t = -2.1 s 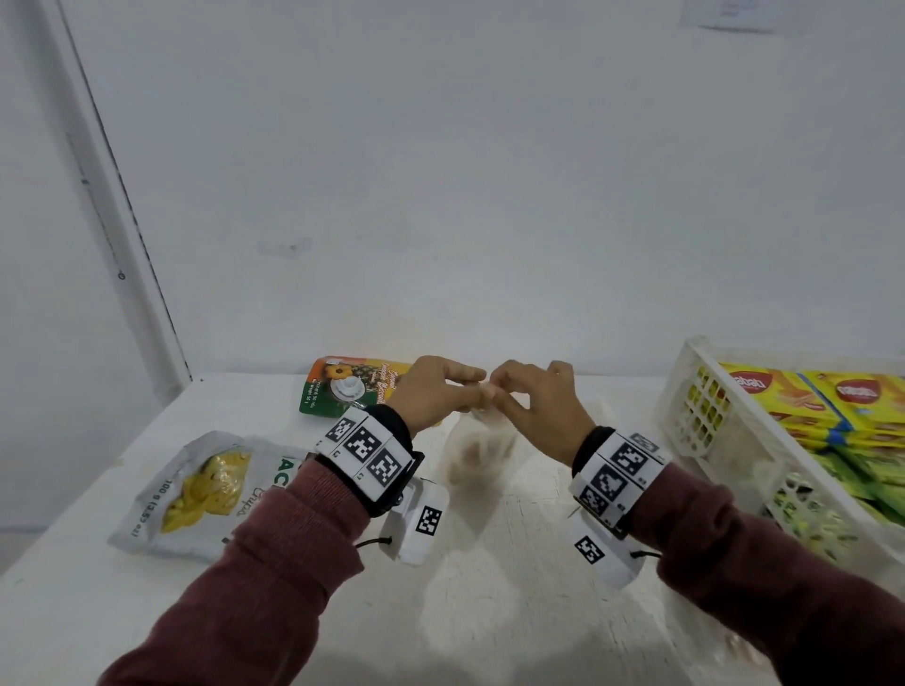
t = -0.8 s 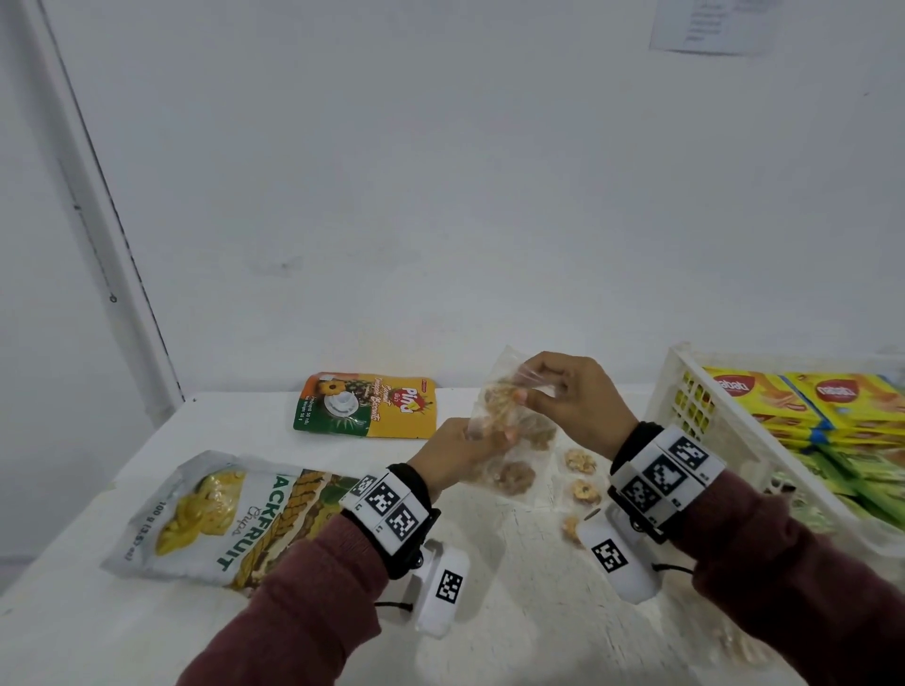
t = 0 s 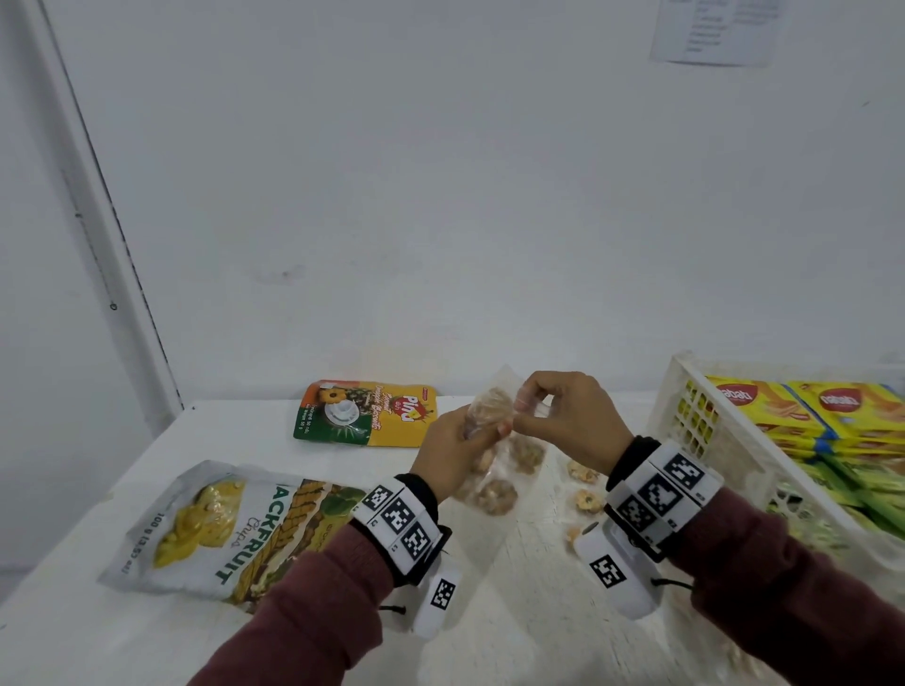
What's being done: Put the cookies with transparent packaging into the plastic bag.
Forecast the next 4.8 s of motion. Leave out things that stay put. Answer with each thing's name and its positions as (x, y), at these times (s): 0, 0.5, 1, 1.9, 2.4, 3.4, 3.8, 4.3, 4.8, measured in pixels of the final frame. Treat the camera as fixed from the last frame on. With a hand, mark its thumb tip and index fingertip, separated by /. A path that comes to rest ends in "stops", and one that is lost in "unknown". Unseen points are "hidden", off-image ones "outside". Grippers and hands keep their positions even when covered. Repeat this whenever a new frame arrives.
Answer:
clear plastic bag of cookies: (501, 453) (503, 464) (506, 471) (480, 479) (481, 473) (440, 486) (415, 512) (420, 556) (565, 660)
left hand: (510, 422)/(505, 428) (508, 436)/(506, 445) (533, 440)/(526, 432) (488, 405)/(494, 414) (486, 403)/(490, 405) (472, 409)/(477, 416) (463, 419)/(465, 428) (478, 443)/(476, 460) (546, 492)/(552, 503)
right hand: (508, 418)/(520, 417) (502, 407)/(511, 414) (513, 401)/(517, 402) (483, 408)/(499, 414) (491, 411)/(500, 410) (501, 421)/(508, 430) (498, 433)/(514, 446) (543, 470)/(549, 489) (624, 495)/(630, 514)

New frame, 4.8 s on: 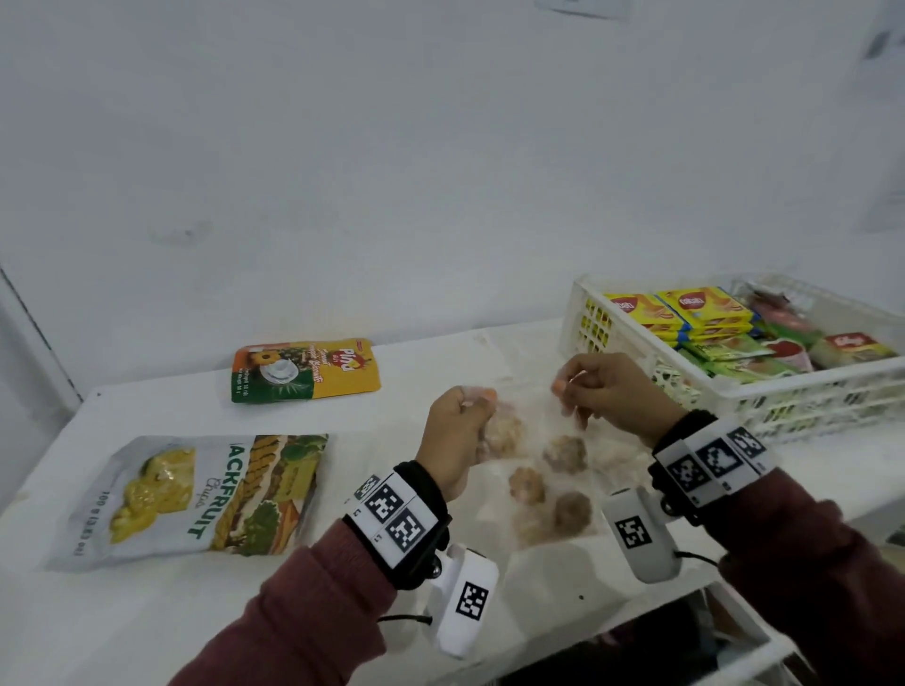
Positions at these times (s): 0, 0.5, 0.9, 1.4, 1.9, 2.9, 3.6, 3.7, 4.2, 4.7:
clear plastic bag of cookies: (534, 470) (578, 504) (594, 494) (586, 477) (588, 503) (566, 501) stops
clear plastic bag: hidden hidden hidden hidden hidden (356, 511) (360, 463) (395, 430) (438, 414) (464, 389)
jackfruit chips pouch: (198, 498) (198, 498) (198, 498) (198, 498) (198, 498) (214, 492) (242, 481) (240, 480) (220, 487) (220, 487)
left hand: (492, 392)/(498, 400) (581, 510)/(558, 437) (609, 524)/(582, 458) (601, 507)/(577, 451) (599, 519)/(591, 460) (289, 514)/(295, 466) (299, 510)/(325, 472) (297, 488)/(323, 466) (444, 380)/(434, 372) (444, 344)/(456, 348)
right hand: (552, 382)/(559, 393) (610, 474)/(585, 431) (615, 492)/(583, 444) (619, 477)/(587, 443) (616, 495)/(596, 458) (375, 500)/(334, 501) (396, 410)/(377, 426) (426, 368)/(402, 379) (433, 369)/(436, 334) (485, 381)/(457, 329)

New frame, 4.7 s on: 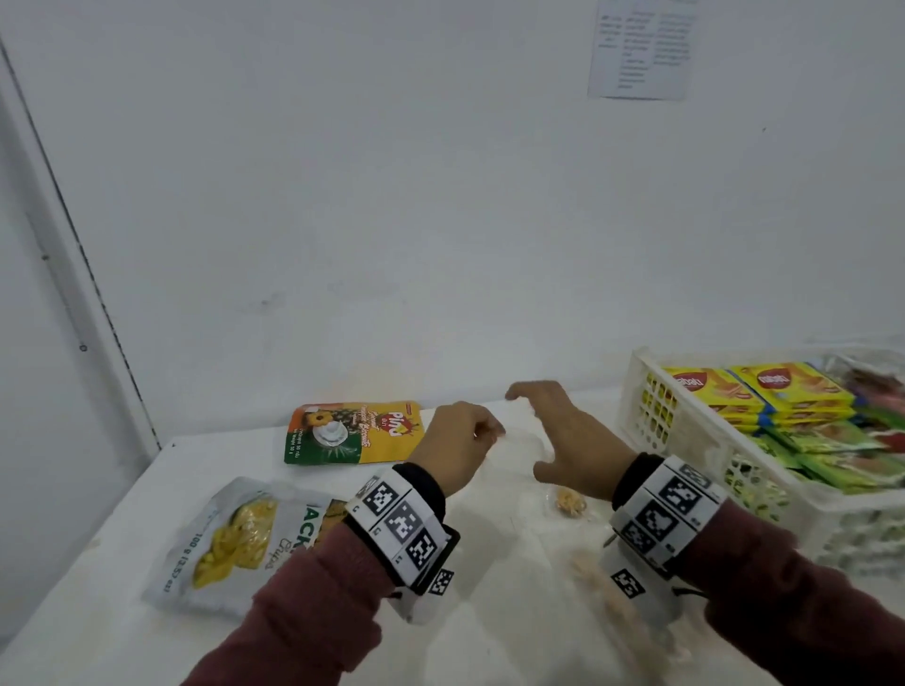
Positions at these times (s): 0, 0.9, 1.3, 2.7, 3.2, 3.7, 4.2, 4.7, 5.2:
clear plastic bag: (509, 474) (537, 482) (532, 477) (524, 444) (523, 453) (527, 456) (519, 444) (514, 441) (517, 451)
cookie in clear wrapper: (606, 484) (606, 484) hidden (565, 383) (523, 407) (526, 420) (506, 425) (504, 445) (514, 478)
cookie in clear wrapper: (567, 466) (567, 466) (567, 466) (567, 466) (567, 466) (567, 466) (567, 466) (561, 442) (566, 471)
left hand: (489, 424)/(502, 428) (520, 424)/(517, 416) (523, 441)/(513, 413) (507, 423)/(497, 400) (507, 420)/(499, 396) (511, 414)/(510, 399) (486, 414)/(494, 402) (472, 404)/(488, 397) (495, 416)/(497, 397)
right hand: (532, 467)/(503, 409) (544, 442)/(530, 437) (528, 451)/(513, 425) (573, 376)/(561, 365) (527, 395)/(516, 392) (534, 411)/(507, 405) (557, 455)/(546, 430) (563, 443)/(555, 434) (567, 471)/(568, 464)

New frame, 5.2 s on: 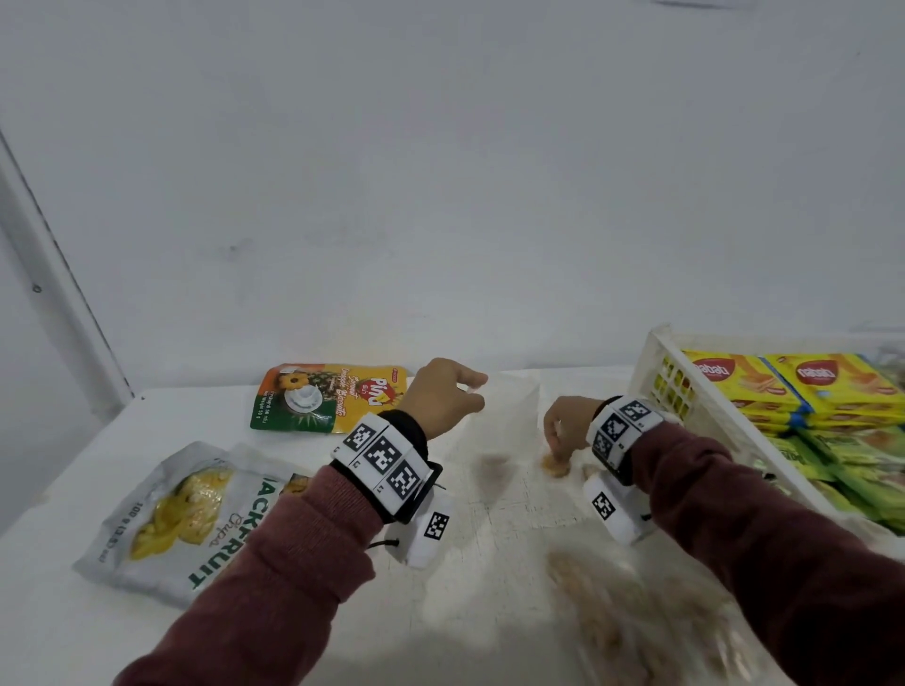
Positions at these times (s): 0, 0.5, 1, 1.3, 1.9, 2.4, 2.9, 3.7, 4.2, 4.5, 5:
clear plastic bag: (499, 438) (519, 432) (513, 438) (515, 436) (517, 436) (532, 443) (528, 439) (524, 454) stops
cookie in clear wrapper: (493, 468) (508, 456) (504, 459) (506, 457) (509, 457) (517, 473) (516, 473) hidden hidden hidden hidden
cookie in clear wrapper: (556, 463) (517, 369) (537, 397) (530, 402) (528, 381) (539, 394) (527, 446) hidden hidden hidden hidden
cookie in clear wrapper: (590, 484) (590, 484) (590, 484) (590, 484) (590, 484) (590, 484) (590, 484) (597, 445) (635, 506) (598, 412) (539, 407)
left hand: (477, 398)/(482, 374) (500, 395)/(503, 383) (504, 395)/(506, 373) (507, 396)/(510, 372) (502, 390)/(505, 369) (497, 386)/(521, 374) (502, 385)/(511, 390) (508, 392)/(513, 382) (511, 390)/(516, 398) (509, 400)/(514, 386) (503, 407)/(513, 395)
right hand: (558, 461)/(559, 454) (526, 368)/(532, 354) (539, 385)/(531, 388) (523, 397)/(511, 372) (529, 375)/(538, 359) (552, 370)/(535, 373) (533, 377)/(523, 372) (603, 445)/(603, 427) (629, 482)/(634, 457) (594, 410)/(596, 394) (533, 406)/(532, 387)

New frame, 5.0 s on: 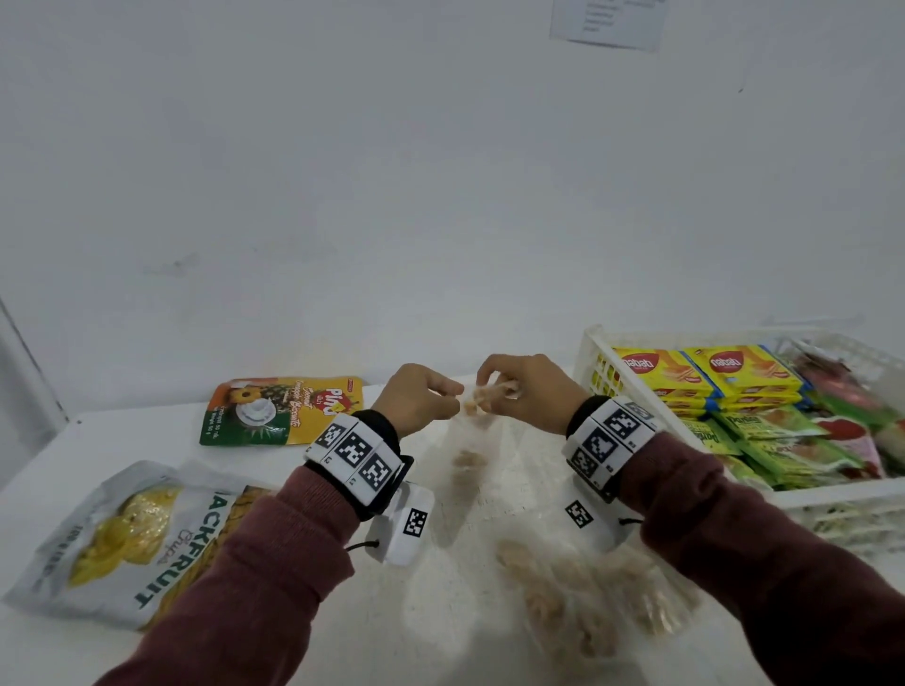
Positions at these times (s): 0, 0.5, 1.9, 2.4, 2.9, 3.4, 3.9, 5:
clear plastic bag: (470, 453) (472, 452) (461, 402) (464, 411) (467, 417) (479, 418) (461, 441) (426, 494)
cookie in clear wrapper: (478, 400) (482, 417) (455, 399) (453, 400) (463, 413) (476, 419) (461, 439) (432, 475)
left hand: (450, 405)/(460, 394) (455, 404)/(467, 386) (463, 432)/(463, 417) (486, 428)/(473, 419) (478, 432)/(474, 417) (456, 378)/(461, 379) (456, 380)/(452, 387) (421, 394)/(413, 411)
right hand: (477, 403)/(476, 386) (476, 410)/(473, 395) (453, 364)/(465, 370) (453, 384)/(463, 382) (459, 382)/(462, 374) (480, 372)/(481, 364) (458, 383)/(464, 388) (462, 413)/(477, 425)

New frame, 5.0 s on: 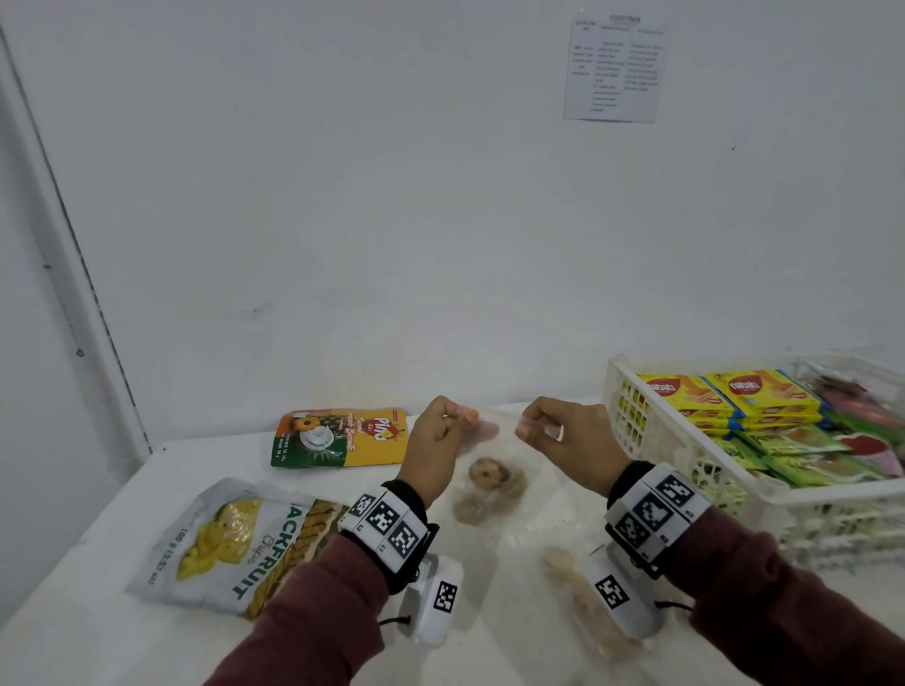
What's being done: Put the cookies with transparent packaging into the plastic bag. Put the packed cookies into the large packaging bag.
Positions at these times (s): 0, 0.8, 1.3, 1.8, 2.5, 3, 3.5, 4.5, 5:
clear plastic bag of cookies: (587, 601) (587, 601) (576, 610) (550, 520) (551, 515) hidden hidden hidden hidden
clear plastic bag: (491, 478) (542, 587) (562, 595) (541, 505) (476, 521) (476, 521) (476, 521) (477, 520) (475, 493)
jackfruit chips pouch: (243, 547) (243, 547) (243, 547) (243, 547) (278, 555) (319, 426) (375, 465) (394, 434) (395, 430)
cookie in clear wrapper: (488, 474) (516, 566) hidden hidden hidden hidden hidden hidden hidden
left hand: (473, 408)/(468, 422) (494, 493)/(504, 504) (543, 635)/(514, 550) (529, 533)/(497, 480) (216, 512)/(182, 494) (248, 431)/(219, 403) (353, 431)/(384, 422) (359, 444)/(383, 411) (354, 429)/(374, 415)
right hand: (510, 423)/(522, 434) (555, 501)/(564, 509) (598, 609)/(589, 551) (559, 522)/(564, 486) (327, 557)/(349, 559) (353, 421)/(352, 404) (414, 469)/(393, 469) (466, 485)/(466, 474) (462, 450)/(447, 442)

